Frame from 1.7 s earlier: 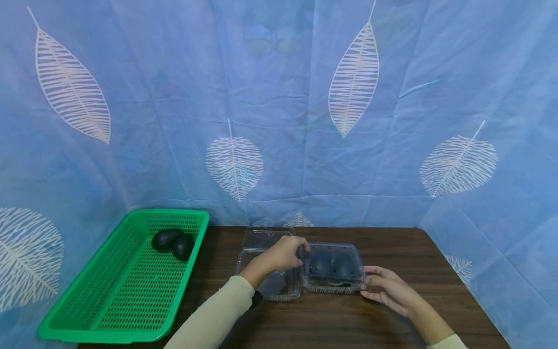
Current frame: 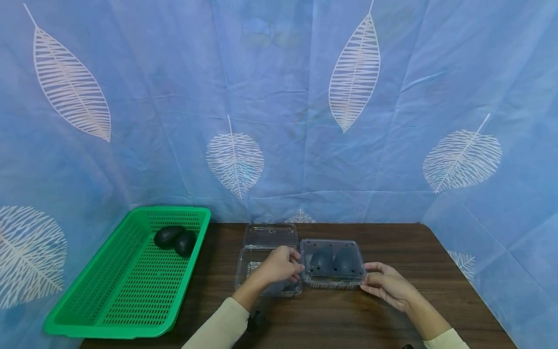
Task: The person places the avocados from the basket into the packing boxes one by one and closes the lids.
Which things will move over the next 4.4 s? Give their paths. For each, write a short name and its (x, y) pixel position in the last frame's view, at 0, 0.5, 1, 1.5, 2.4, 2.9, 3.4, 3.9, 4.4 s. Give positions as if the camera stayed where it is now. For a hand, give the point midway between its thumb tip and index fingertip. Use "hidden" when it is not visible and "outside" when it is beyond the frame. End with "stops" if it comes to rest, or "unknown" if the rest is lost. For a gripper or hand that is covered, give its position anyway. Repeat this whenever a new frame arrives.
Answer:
clear plastic clamshell box: (332, 264) (333, 261) (335, 259) (336, 258) (336, 258) (339, 256) (351, 253) (360, 250) (362, 252)
left hand: (310, 263) (312, 263) (314, 261) (315, 260) (314, 256) (317, 258) (331, 255) (342, 253) (340, 250)
right hand: (370, 271) (371, 270) (372, 268) (372, 267) (372, 267) (376, 266) (388, 262) (399, 257) (404, 256)

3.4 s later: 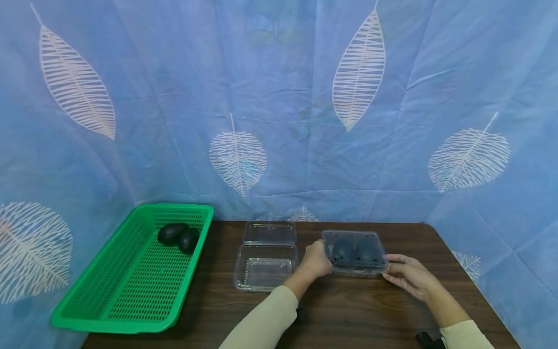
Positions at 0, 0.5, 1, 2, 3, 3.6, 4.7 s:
clear plastic clamshell box: (354, 253) (363, 250) stops
left hand: (333, 254) (345, 253) (342, 249) (305, 222) (224, 212) (178, 207) (167, 222)
right hand: (391, 262) (402, 258) (407, 256) (388, 229) (325, 244) (307, 266) (299, 275)

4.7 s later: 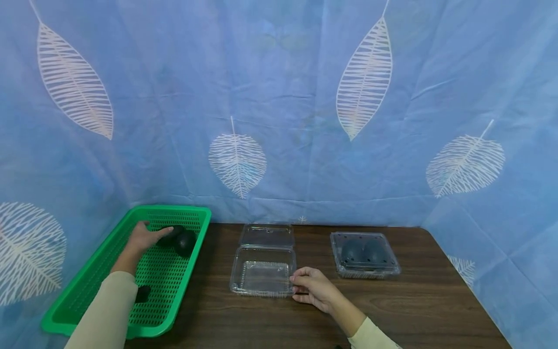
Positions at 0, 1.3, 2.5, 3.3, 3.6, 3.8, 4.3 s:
dark green avocado: (170, 237) (170, 235) (166, 229) (172, 220) (178, 217) (181, 216) (197, 215)
left hand: (164, 223) (173, 229) (170, 226) (178, 218) (185, 216) (188, 215) (205, 214)

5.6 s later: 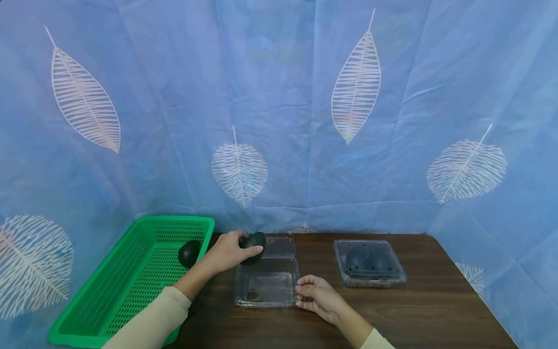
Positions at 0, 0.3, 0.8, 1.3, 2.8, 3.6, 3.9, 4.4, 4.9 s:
dark green avocado: (253, 246) (260, 255) (270, 269) (277, 276) (282, 285) stops
left hand: (262, 242) (271, 250) (280, 266) (288, 275) (291, 276) (286, 261) (279, 251) (247, 232) (207, 228)

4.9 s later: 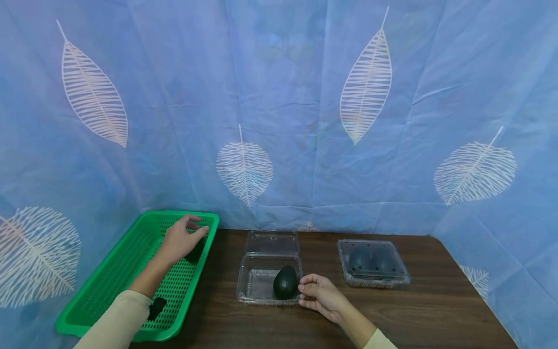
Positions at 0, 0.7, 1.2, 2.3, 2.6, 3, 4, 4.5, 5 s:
dark green avocado: (194, 251) (194, 251) (194, 251) (193, 249) (194, 249) (191, 243) (198, 234) (214, 240) (229, 245)
left hand: (211, 224) (194, 227) (190, 229) (197, 243) (198, 243) (199, 242) (204, 230) (222, 235) (238, 240)

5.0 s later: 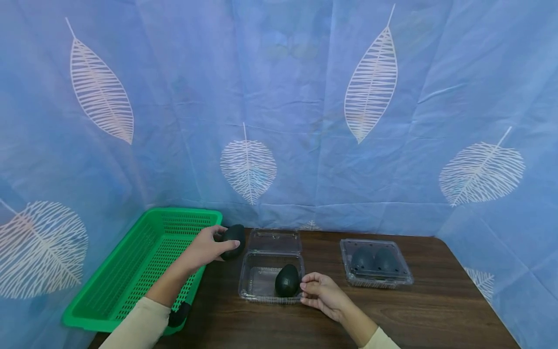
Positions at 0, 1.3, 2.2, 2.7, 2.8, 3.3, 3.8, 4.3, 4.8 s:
dark green avocado: (232, 242) (260, 270) (266, 277) stops
left hand: (241, 238) (270, 272) (276, 280) (271, 255) (268, 247) (257, 227) (256, 231) (255, 242) (256, 236)

